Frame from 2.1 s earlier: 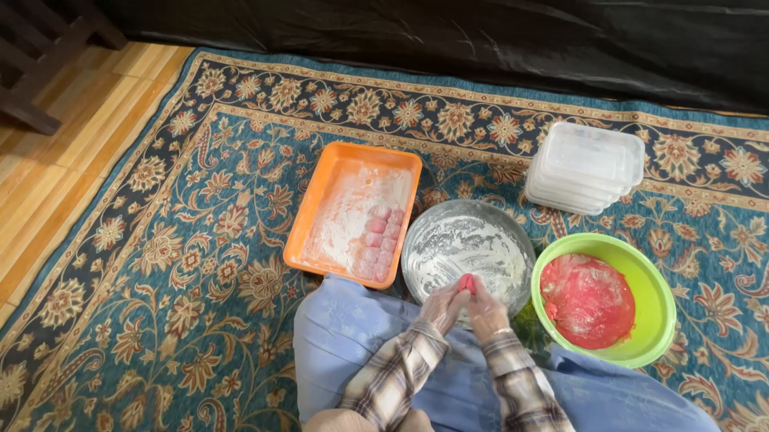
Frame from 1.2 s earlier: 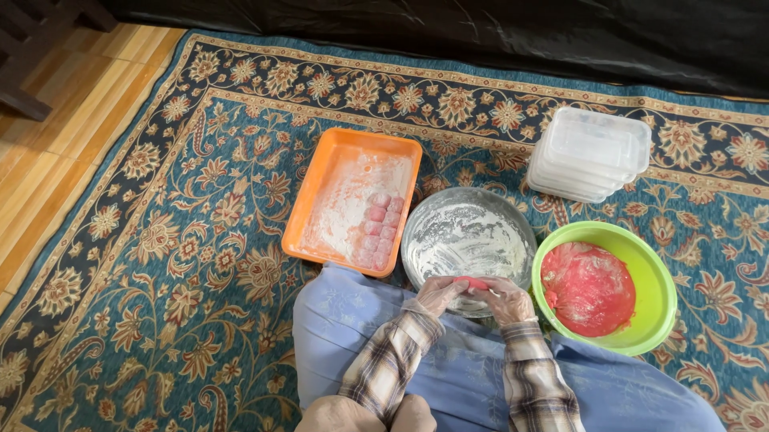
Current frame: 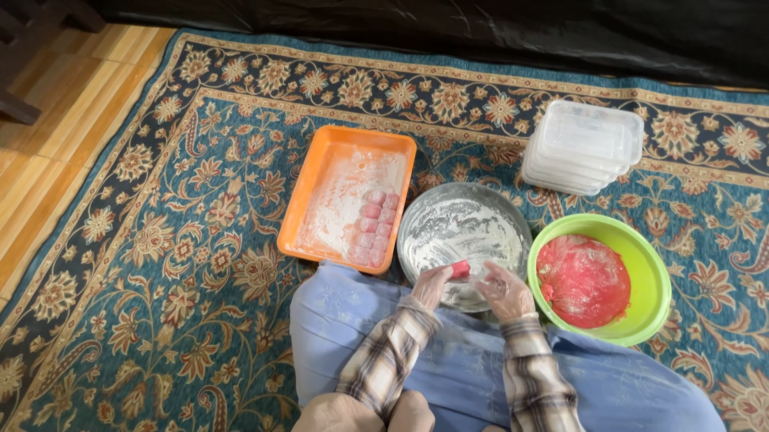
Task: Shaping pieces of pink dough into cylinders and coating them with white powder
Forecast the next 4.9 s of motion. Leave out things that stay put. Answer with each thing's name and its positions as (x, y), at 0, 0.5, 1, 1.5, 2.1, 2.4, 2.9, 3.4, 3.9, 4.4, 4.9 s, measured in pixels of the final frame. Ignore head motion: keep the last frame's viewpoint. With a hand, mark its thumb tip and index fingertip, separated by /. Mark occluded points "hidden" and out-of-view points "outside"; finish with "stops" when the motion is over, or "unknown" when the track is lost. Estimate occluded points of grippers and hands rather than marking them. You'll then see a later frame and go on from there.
small piece of pink dough: (460, 269) (472, 277) (474, 270) (456, 264) (472, 279) (478, 274) (477, 267) (460, 269) (471, 278) (475, 271) (462, 266)
left hand: (458, 266)/(461, 268) (464, 272)/(466, 279) (460, 272)/(463, 271) (467, 274)/(463, 268) (477, 269)/(482, 278) (468, 267)/(471, 274) (466, 272)/(472, 266) (466, 271)/(466, 268) (473, 273)/(475, 281) (458, 266)/(460, 269) (477, 277)/(471, 271)
right hand: (472, 288)/(483, 264) (481, 279)/(483, 270) (483, 275)/(489, 265) (481, 286)/(460, 271) (470, 287)/(466, 277) (491, 277)/(495, 269) (483, 278)/(488, 265) (478, 290)/(477, 272) (467, 283)/(467, 275) (501, 274)/(507, 268) (461, 283)/(457, 293)

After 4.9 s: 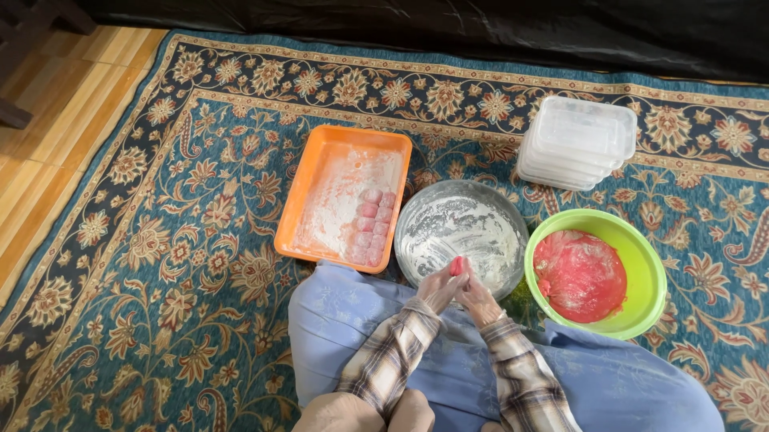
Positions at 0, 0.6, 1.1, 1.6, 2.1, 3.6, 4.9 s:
small piece of pink dough: (458, 265) (464, 277) (477, 270) (463, 263) (456, 271) (458, 267) (477, 270)
left hand: (473, 276)/(468, 270) (471, 272)/(477, 278) (471, 264)/(471, 267) (463, 273)/(462, 265) (458, 265)/(468, 268) (469, 273)/(459, 256) (461, 262)/(462, 268)
right hand: (457, 282)/(453, 292) (461, 286)/(459, 269) (501, 271)/(505, 265) (466, 281)/(473, 262) (472, 283)/(483, 259) (463, 285)/(465, 264) (499, 272)/(503, 269)

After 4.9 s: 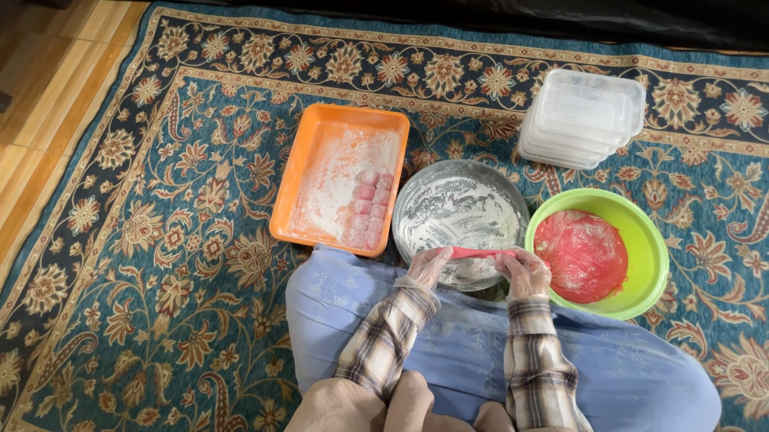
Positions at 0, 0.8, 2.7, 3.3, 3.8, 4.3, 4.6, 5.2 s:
small piece of pink dough: (477, 253) (463, 254) (461, 255) (472, 261) (476, 256) (452, 249) (465, 266) (480, 260)
left hand: (461, 246)/(461, 251) (474, 254)/(468, 260) (455, 257)/(462, 256) (476, 261)/(481, 263) (469, 249)/(471, 255) (467, 259)/(462, 251) (465, 252)/(485, 257) (462, 258)/(463, 250)
right hand: (499, 255)/(503, 251) (471, 268)/(479, 252) (473, 268)/(477, 247) (474, 263)/(476, 258) (488, 261)/(494, 253) (462, 274)/(469, 248) (466, 276)/(466, 258) (469, 264)/(483, 244)

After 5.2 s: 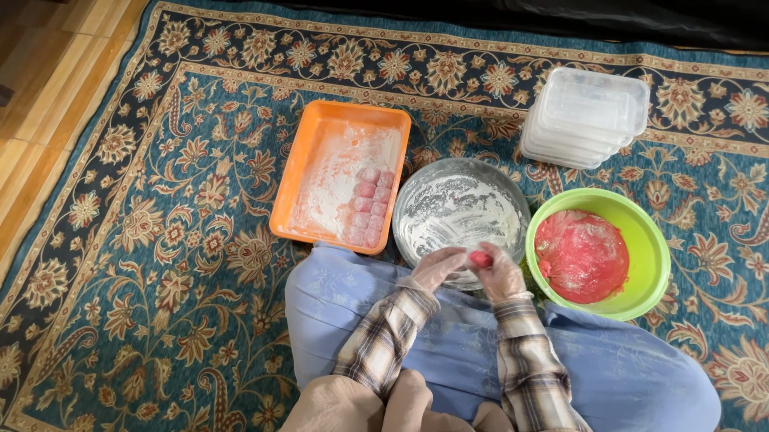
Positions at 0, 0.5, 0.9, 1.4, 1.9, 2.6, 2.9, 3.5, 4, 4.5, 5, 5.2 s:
small piece of pink dough: (479, 258) (491, 249) (493, 243) (492, 244) (458, 251) (447, 241) (446, 240) (462, 258) (467, 250) (451, 246) (458, 251) (457, 257)
left hand: (461, 256)/(462, 247) (461, 254)/(458, 244) (463, 263)/(460, 256) (456, 251)/(445, 233) (476, 257)/(469, 248) (448, 233)/(443, 234) (446, 234)/(444, 232) (458, 252)/(455, 250) (451, 243)/(445, 244) (466, 248)/(459, 240) (466, 247)/(461, 246) (463, 251)/(462, 252)
right hand: (469, 262)/(483, 242) (484, 254)/(490, 240) (492, 248)/(500, 236) (492, 250)/(498, 238) (462, 274)/(457, 256) (454, 272)/(457, 261) (460, 257)/(456, 252) (453, 261)/(454, 249) (491, 250)/(496, 244) (459, 258)/(461, 241) (454, 267)/(456, 248) (460, 262)/(461, 254)

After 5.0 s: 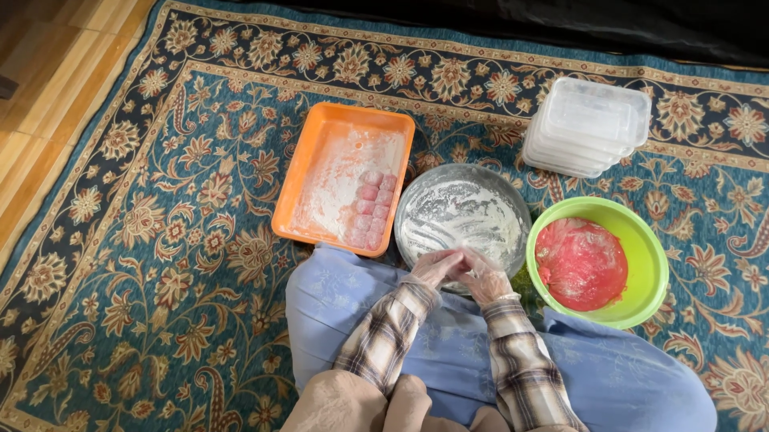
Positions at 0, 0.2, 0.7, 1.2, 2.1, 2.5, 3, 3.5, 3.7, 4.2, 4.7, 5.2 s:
left hand: (469, 253)/(464, 252) (466, 257)/(464, 258) (453, 248)/(450, 248) (460, 251)/(458, 248) (463, 259)/(459, 256) (458, 249)/(454, 247) (465, 250)/(461, 243) (474, 263)/(468, 258) (470, 260)/(464, 259) (458, 250)/(453, 251) (474, 256)/(471, 247) (469, 256)/(471, 253)
right hand: (456, 273)/(459, 254) (462, 268)/(463, 260) (499, 254)/(503, 249) (461, 263)/(459, 249) (478, 262)/(483, 255) (497, 256)/(502, 252) (479, 265)/(489, 246) (457, 274)/(462, 252) (467, 264)/(468, 256) (496, 255)/(502, 250) (464, 248)/(461, 234) (474, 274)/(473, 259)

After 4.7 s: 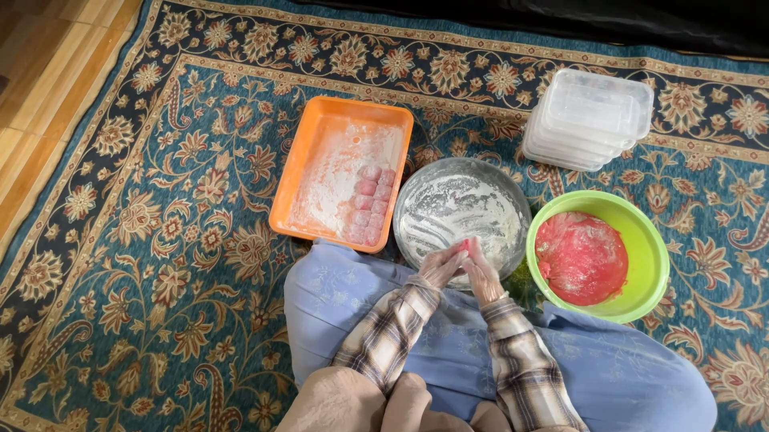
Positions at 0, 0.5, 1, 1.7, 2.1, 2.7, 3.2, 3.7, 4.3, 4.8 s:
small piece of pink dough: (466, 245) (468, 254) (474, 258) (469, 248) (457, 244) (469, 259) (474, 252) (470, 248) (465, 252) (468, 255)
right hand: (464, 243)/(460, 229) (473, 269)/(472, 254) (472, 261)/(475, 254) (479, 252)/(483, 245) (456, 258)/(456, 251) (459, 265)/(464, 249) (496, 253)/(500, 246) (475, 256)/(474, 247) (461, 266)/(474, 240) (471, 255)/(473, 251)

